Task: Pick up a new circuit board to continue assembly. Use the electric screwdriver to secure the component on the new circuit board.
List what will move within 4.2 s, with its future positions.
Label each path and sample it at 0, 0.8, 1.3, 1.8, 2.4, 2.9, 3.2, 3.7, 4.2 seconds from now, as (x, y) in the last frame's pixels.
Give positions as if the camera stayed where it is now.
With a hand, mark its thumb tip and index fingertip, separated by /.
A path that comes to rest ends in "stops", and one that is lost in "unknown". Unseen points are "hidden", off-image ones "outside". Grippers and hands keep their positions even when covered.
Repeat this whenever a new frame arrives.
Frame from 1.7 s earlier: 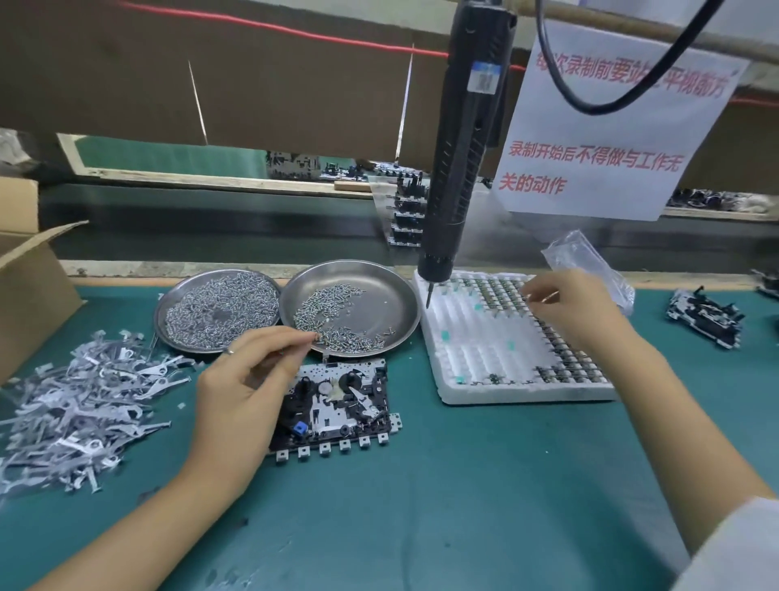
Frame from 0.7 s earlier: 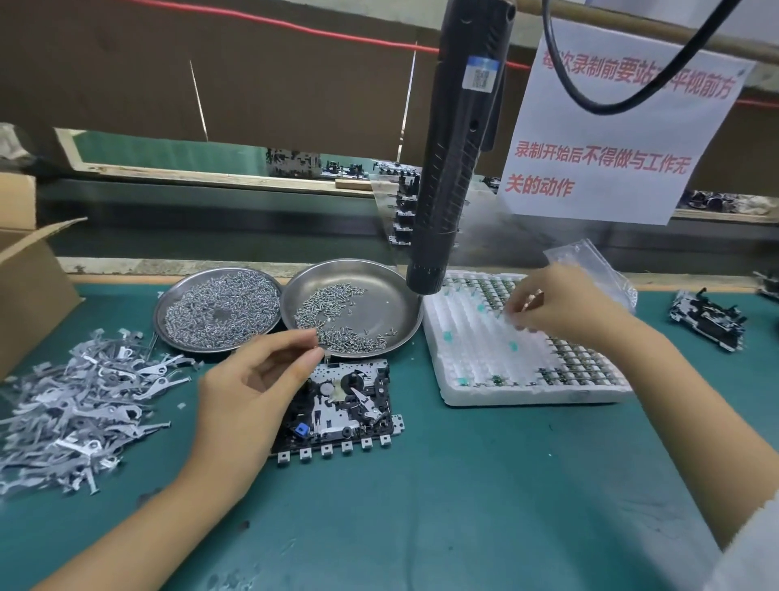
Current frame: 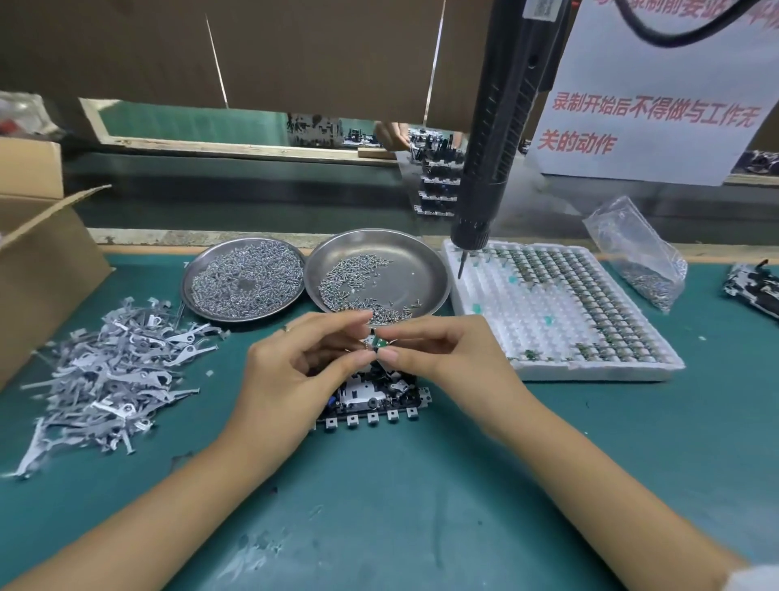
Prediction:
black electric screwdriver: (505, 104) (505, 104) (505, 104) (505, 104) (505, 104) (505, 104) (505, 104) (450, 155) (428, 191)
small green and metal component: (374, 342) (377, 350) (374, 358) (359, 380) (349, 397) (357, 400) stops
left hand: (371, 358)/(374, 309) (378, 361)/(385, 314) (379, 363)/(378, 306) (353, 355)/(361, 318) (343, 370)/(358, 352) (362, 409)/(371, 358) (364, 409)/(373, 382) (364, 409)/(371, 383) (365, 409)/(365, 380)
right hand: (377, 355)/(374, 328) (380, 355)/(373, 325) (378, 357)/(366, 342) (369, 386)/(357, 374) (358, 404)/(349, 395) (368, 404)/(352, 391) (461, 224)/(509, 165) (367, 188)/(400, 187) (344, 226)/(375, 235)

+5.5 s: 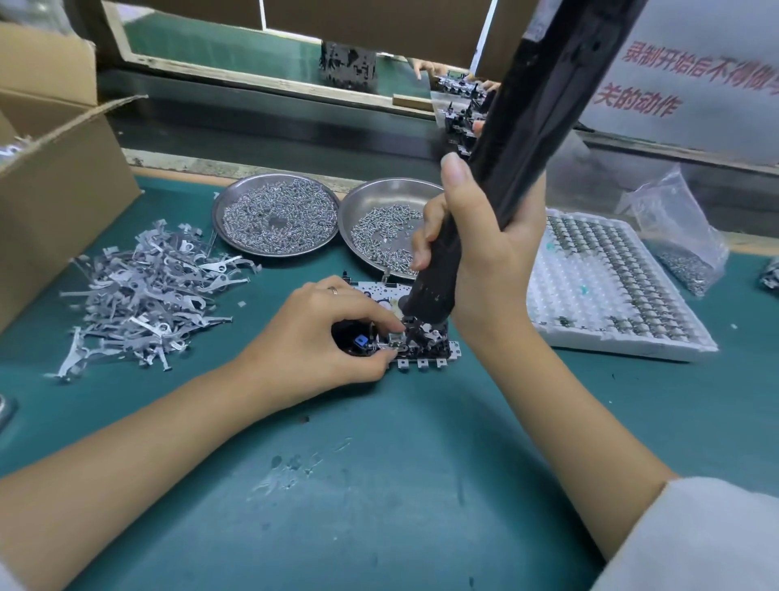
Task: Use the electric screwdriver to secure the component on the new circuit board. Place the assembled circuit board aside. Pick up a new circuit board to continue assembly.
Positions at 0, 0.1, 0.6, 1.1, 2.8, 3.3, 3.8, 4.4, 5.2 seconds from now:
black and silver circuit board assembly: (394, 327) (394, 327) (392, 321) (623, 432) outside outside hidden hidden hidden
black and silver circuit board assembly: hidden hidden (518, 82) (518, 82) hidden (488, 54) (409, 302) (373, 321) (387, 323)
black electric screwdriver: (521, 134) (520, 133) (594, 35) stops
left hand: (391, 355)/(403, 330) (391, 354)/(403, 328) (333, 246)/(355, 240) (337, 254)/(361, 250) unknown
right hand: (437, 165)/(470, 173) (437, 161)/(468, 168) (320, 365)/(324, 325) (568, 463)/(541, 454) (432, 291)/(415, 258) (437, 278)/(426, 234) (462, 278)/(449, 235) (382, 356)/(369, 311) (396, 307)/(381, 301)

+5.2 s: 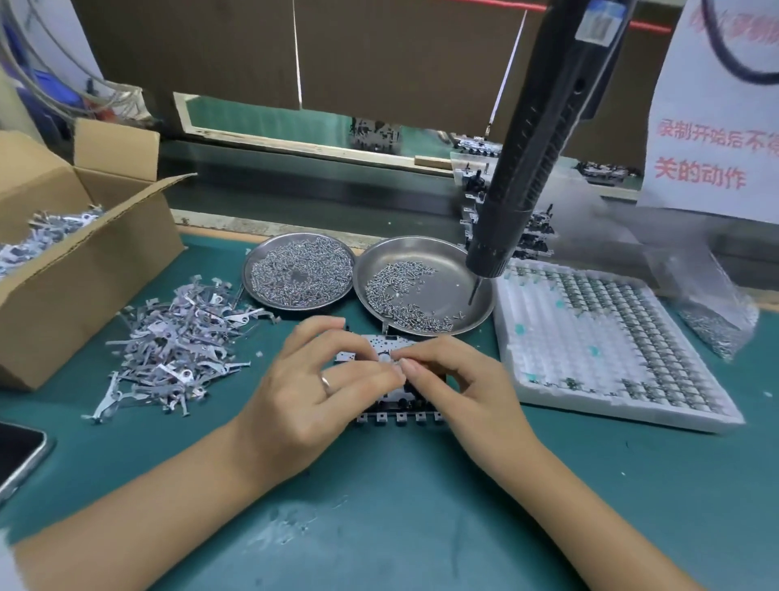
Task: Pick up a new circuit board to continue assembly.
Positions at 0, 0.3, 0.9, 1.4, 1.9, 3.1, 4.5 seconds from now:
flat silver metal lever: (393, 364) (392, 367) (390, 373) (389, 385) (388, 391) stops
left hand: (373, 350)/(393, 349) (381, 365)/(404, 361) (390, 377)/(396, 361) (382, 383)/(387, 361) (384, 390)/(389, 361) (316, 279)/(318, 260) (390, 392)/(383, 396)
right hand: (398, 366)/(385, 360) (393, 378)/(377, 369) (405, 378)/(391, 363) (403, 394)/(392, 375) (399, 399)/(390, 378) (426, 357)/(414, 351) (409, 384)/(403, 388)

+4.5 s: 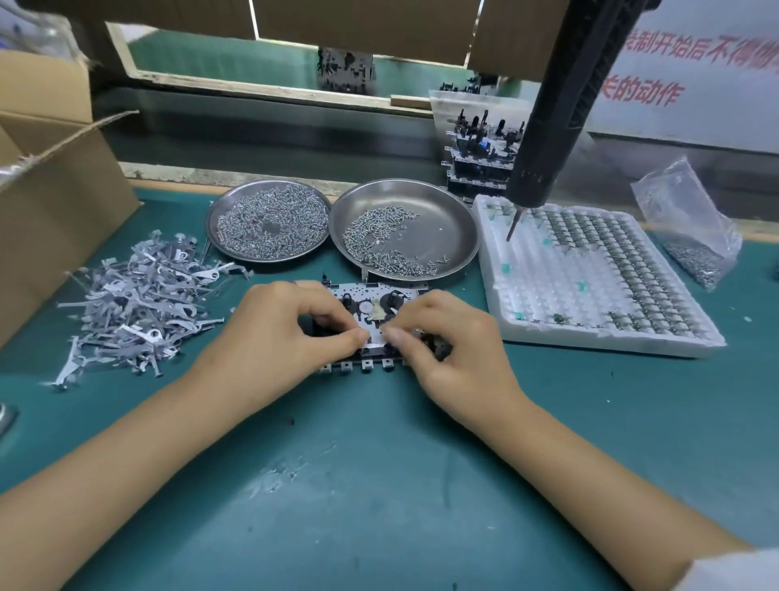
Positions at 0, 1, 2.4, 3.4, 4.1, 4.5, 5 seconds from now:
left hand: (372, 335)/(365, 340) (285, 227)/(290, 228) (429, 280)/(415, 265) (364, 223)/(362, 238) (427, 279)/(437, 265) (358, 234)/(366, 223) (371, 249)/(365, 227)
right hand: (393, 328)/(387, 332) (406, 302)/(396, 306) (420, 279)/(395, 282) (425, 265)/(416, 301) (420, 265)/(407, 290) (407, 243)/(398, 227) (406, 248)/(398, 247)

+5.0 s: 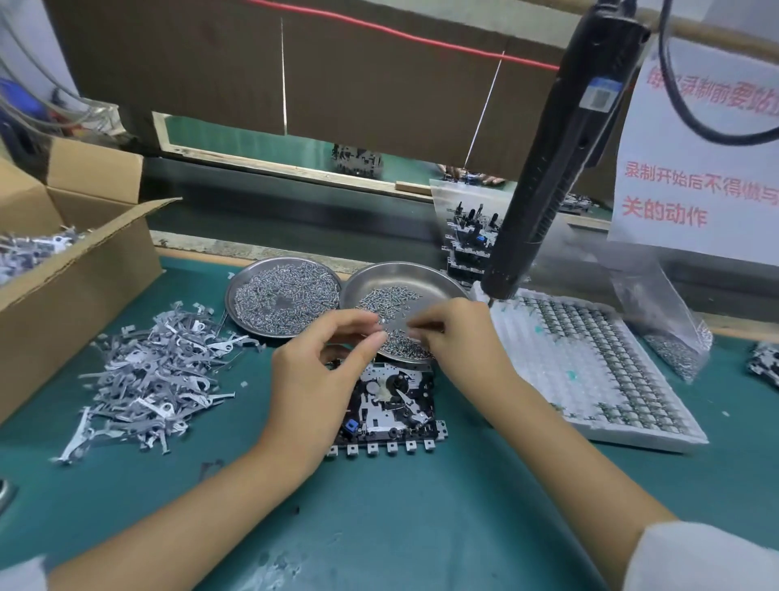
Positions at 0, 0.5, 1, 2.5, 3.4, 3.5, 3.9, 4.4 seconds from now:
small green and metal component: hidden hidden hidden hidden (568, 324) (560, 332) (419, 361) (419, 365)
left hand: (384, 337)/(382, 319) (406, 355)/(398, 326) (404, 361)/(402, 329) (358, 315)/(365, 307) (379, 338)/(381, 318) (385, 342)/(387, 322) (410, 364)/(417, 346) (417, 374)/(423, 357)
right hand: (411, 329)/(404, 328) (422, 348)/(410, 336) (414, 349)/(406, 343) (559, 327)/(544, 330) (593, 321)/(569, 315) (572, 331)/(555, 332) (425, 373)/(424, 344) (421, 371)/(416, 349)

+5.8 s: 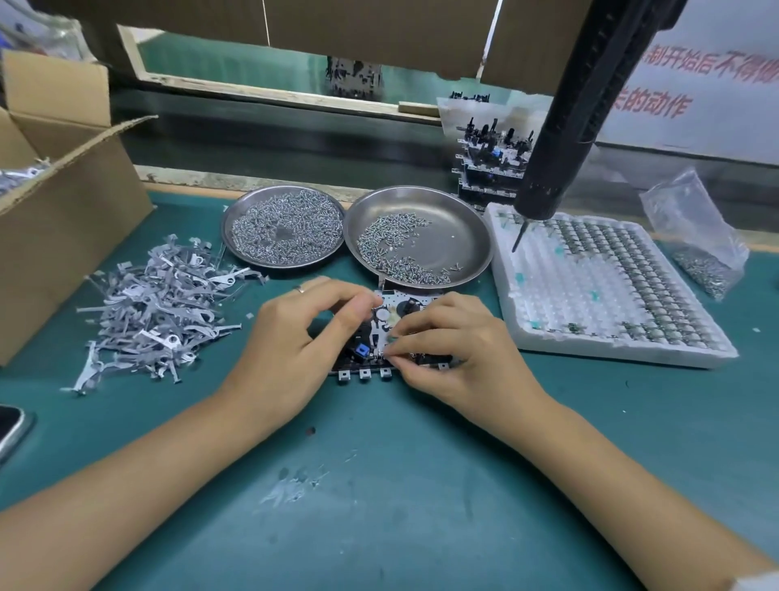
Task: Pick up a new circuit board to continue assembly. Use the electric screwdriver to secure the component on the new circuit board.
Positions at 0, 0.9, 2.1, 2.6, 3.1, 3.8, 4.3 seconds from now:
black electric screwdriver: (590, 79) (590, 79) (500, 123) (497, 126) (516, 128) (518, 119) (618, 14)
small green and metal component: (382, 352) (395, 352) (395, 348) (394, 349) (394, 349) (398, 347) hidden
left hand: (373, 296)/(384, 302) (397, 363)/(403, 333) (396, 361)/(395, 338) (398, 362)/(397, 337) (395, 360)/(403, 336) (397, 362)/(404, 330) (315, 258)/(335, 244)
right hand: (391, 354)/(385, 349) (434, 309)/(419, 296) (419, 156)/(445, 168) (420, 159)/(439, 167) (441, 152)/(463, 164) (452, 162)/(482, 135) (328, 371)/(333, 351)

